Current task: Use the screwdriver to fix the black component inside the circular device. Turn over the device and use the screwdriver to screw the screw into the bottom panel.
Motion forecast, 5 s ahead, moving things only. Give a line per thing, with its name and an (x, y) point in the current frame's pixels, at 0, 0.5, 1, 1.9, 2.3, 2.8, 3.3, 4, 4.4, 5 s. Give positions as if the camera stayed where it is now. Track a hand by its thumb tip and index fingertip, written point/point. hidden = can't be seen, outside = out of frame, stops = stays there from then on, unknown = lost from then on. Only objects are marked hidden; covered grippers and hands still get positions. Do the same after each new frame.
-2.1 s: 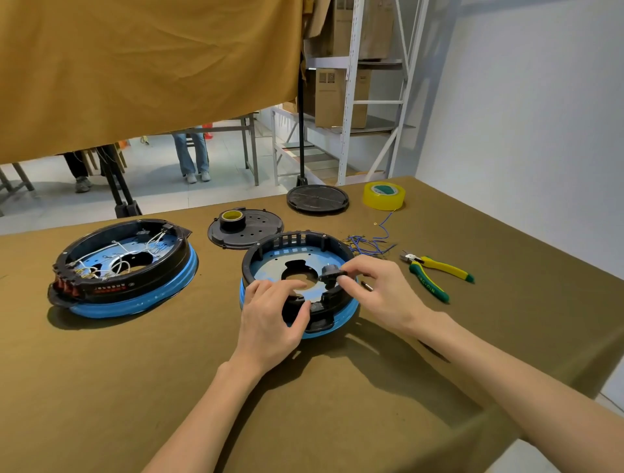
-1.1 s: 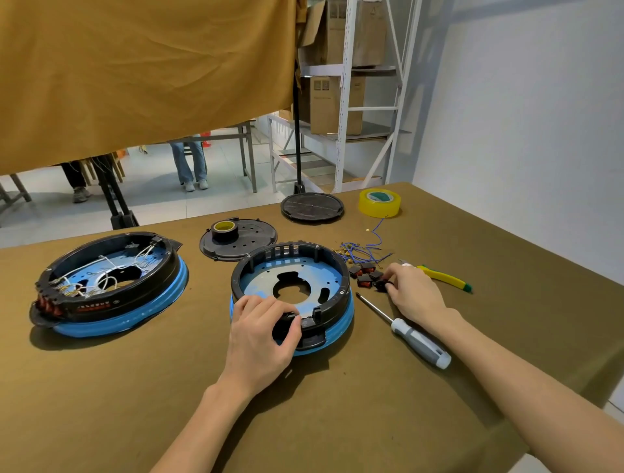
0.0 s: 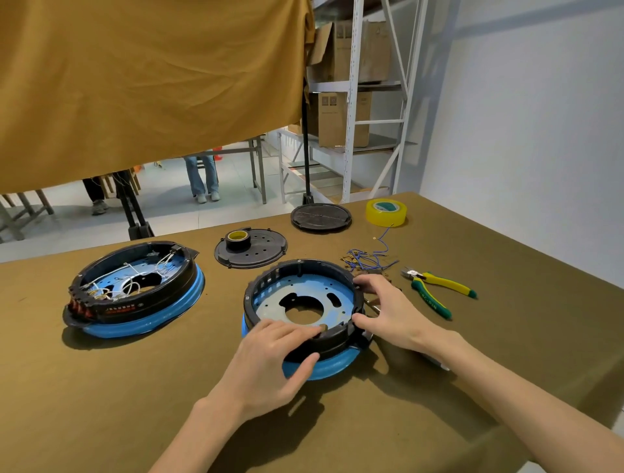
blue and black circular device: (304, 317) (302, 322) (304, 322) (301, 302) (314, 303) (315, 278) (300, 319) (299, 308) (324, 284) (325, 312)
left hand: (316, 353)/(321, 328) (302, 349)/(301, 319) (260, 326)/(258, 306) (254, 235)/(265, 259) (259, 249)/(276, 264) (283, 281)/(267, 235) (312, 389)/(308, 332) (316, 327)/(317, 306) (342, 330)/(324, 265) (268, 249)/(278, 281)
right hand: (350, 316)/(351, 275) (360, 289)/(350, 276) (345, 310)/(346, 278) (357, 252)/(343, 244) (362, 228)/(342, 251) (369, 221)/(348, 233) (354, 304)/(348, 277) (345, 284)/(360, 281) (356, 262)/(353, 279) (373, 257)/(381, 241)

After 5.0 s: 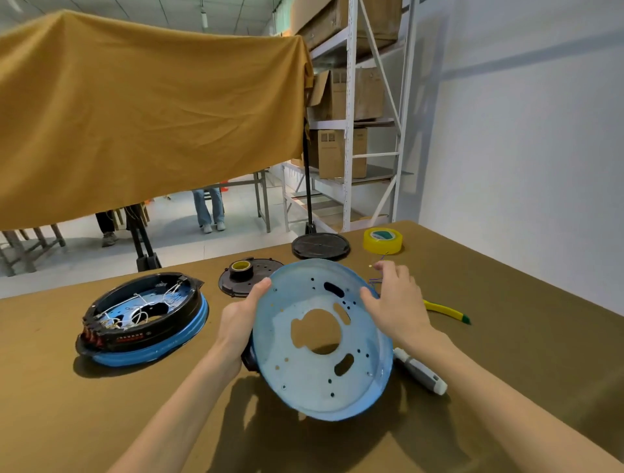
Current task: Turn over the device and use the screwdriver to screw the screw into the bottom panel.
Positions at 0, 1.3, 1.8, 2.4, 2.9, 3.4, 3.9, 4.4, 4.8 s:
blue and black circular device: (321, 337) (322, 344) (344, 356) (353, 365) (352, 364) (350, 365) (348, 355) (334, 335) (334, 326)
gray-handled screwdriver: (414, 367) (373, 288) (333, 280) (302, 284) (301, 286) (292, 286) (279, 285) (267, 276) (275, 266)
left hand: (267, 279)/(277, 309) (266, 328)/(266, 351) (280, 340)/(283, 375) (289, 354)/(293, 387) (289, 353)/(292, 386) (289, 352)/(293, 388) (286, 343)/(290, 379) (284, 339)/(284, 369) (286, 331)/(287, 359)
right hand: (364, 285)/(372, 269) (369, 293)/(377, 286) (330, 264)/(338, 256) (300, 270)/(309, 256) (289, 281)/(299, 264) (276, 248)/(283, 267) (267, 251)/(278, 261) (267, 239)/(261, 261) (278, 233)/(270, 248)

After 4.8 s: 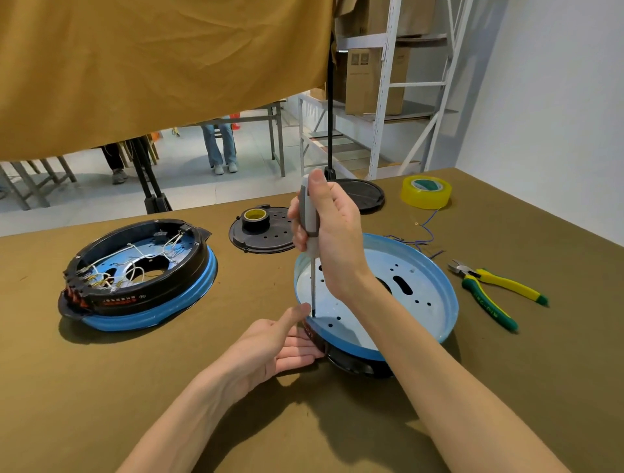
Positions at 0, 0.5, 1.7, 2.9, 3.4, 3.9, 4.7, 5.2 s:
blue and black circular device: (376, 304) (376, 303) (377, 303) (375, 307) (376, 307) (376, 307) (394, 346) (394, 351)
gray-handled screwdriver: (310, 226) (306, 230) (303, 232) (335, 242) (331, 244) (321, 246) (308, 259) (313, 263)
left hand: (316, 310)/(313, 336) (315, 309)/(312, 336) (320, 313)/(314, 340) (316, 311)/(314, 338) (314, 311)/(314, 338) (315, 310)/(313, 338) (308, 318)/(310, 356) (308, 318)/(316, 352)
right hand: (312, 174)/(299, 198) (297, 179)/(290, 206) (309, 172)/(274, 209) (311, 203)/(334, 208) (328, 264)/(304, 230) (292, 255)/(307, 225) (278, 263)/(291, 234) (279, 252)/(307, 225)

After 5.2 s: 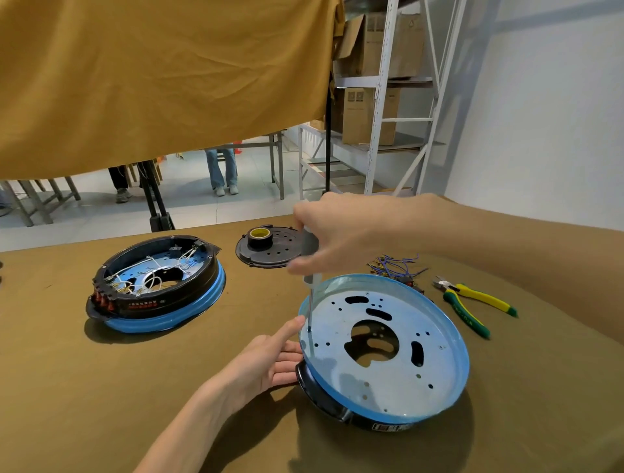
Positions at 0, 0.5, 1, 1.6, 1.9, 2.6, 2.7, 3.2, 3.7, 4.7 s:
blue and black circular device: (381, 349) (381, 350) (381, 350) (381, 351) (380, 347) (378, 347) (379, 347) (379, 346) (378, 344) (396, 340)
gray-handled screwdriver: (314, 269) (318, 267) (314, 264) (315, 263) (320, 257) (326, 256) (327, 254) (346, 243) (380, 253) (356, 268)
left hand: (308, 319)/(315, 352) (307, 320)/(310, 350) (308, 322)/(309, 351) (302, 320)/(312, 353) (292, 343)/(303, 350) (296, 354)/(309, 348) (296, 355)/(308, 348) (298, 347)/(310, 341) (299, 343)/(311, 341) (322, 318)/(326, 315)
right hand: (288, 259)/(309, 239) (291, 256)/(307, 238) (310, 268)/(298, 245) (291, 249)/(301, 231) (290, 240)/(314, 225) (298, 239)/(319, 217) (303, 236)/(317, 218) (329, 218)/(344, 218) (376, 245)/(373, 251) (329, 300)/(351, 290)

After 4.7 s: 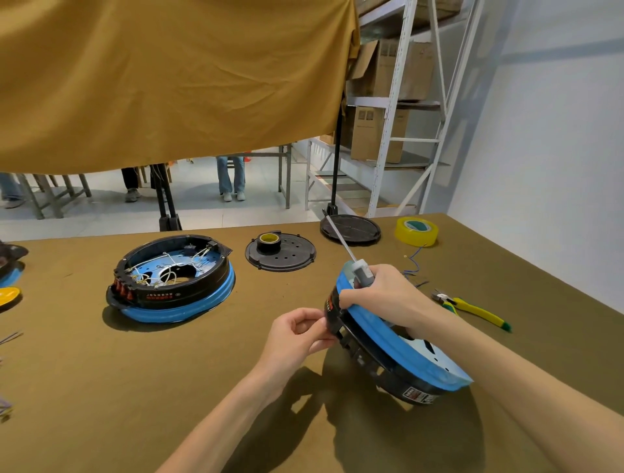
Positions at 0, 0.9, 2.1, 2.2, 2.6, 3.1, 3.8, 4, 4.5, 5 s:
blue and black circular device: (395, 341) (370, 327) (369, 328) (372, 328) (371, 327) (376, 324) (372, 327) stops
gray-handled screwdriver: (362, 272) (348, 271) (333, 291) (331, 298) (333, 310) (344, 299) (350, 282) (350, 277) (348, 283) (351, 282)
left hand: (327, 318)/(331, 315) (307, 315)/(322, 319) (302, 327)/(317, 326) (304, 329)/(316, 330) (296, 334)/(306, 335) (311, 325)/(317, 324) (309, 322)/(311, 315) (308, 319)/(307, 311) (305, 320)/(312, 316) (310, 325)/(310, 315)
right hand: (336, 300)/(356, 292) (323, 302)/(337, 293) (313, 321)/(331, 308) (310, 323)/(329, 311) (309, 328)/(320, 321) (327, 319)/(357, 322) (330, 305)/(354, 308) stops

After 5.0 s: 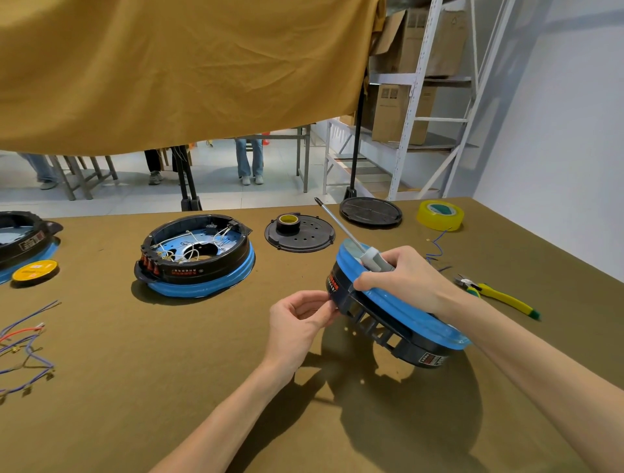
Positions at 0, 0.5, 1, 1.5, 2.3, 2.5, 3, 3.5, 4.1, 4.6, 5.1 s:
blue and black circular device: (394, 309) (393, 312) (388, 316) (349, 301) (359, 301) stops
gray-handled screwdriver: (374, 260) (372, 264) (374, 269) (449, 304) (451, 320) stops
small metal screw: hidden hidden hidden hidden hidden hidden hidden hidden hidden (304, 292) (329, 254)
left hand: (330, 304)/(330, 294) (333, 307)/(333, 299) (329, 290)/(332, 315) (296, 284)/(298, 304) (304, 285)/(303, 300) (304, 285)/(305, 303) (306, 289)/(306, 304) (306, 289)/(305, 304) (305, 288)/(308, 302) (306, 287)/(307, 301) (302, 284)/(300, 302)
right hand: (351, 283)/(374, 288) (348, 287)/(369, 292) (354, 267)/(375, 288) (441, 303)/(446, 304) (305, 282)/(310, 280) (297, 279)/(301, 282) (300, 284)/(298, 286) (297, 286)/(302, 283) (297, 287)/(300, 285) (295, 288)/(298, 283) (339, 245)/(333, 243)

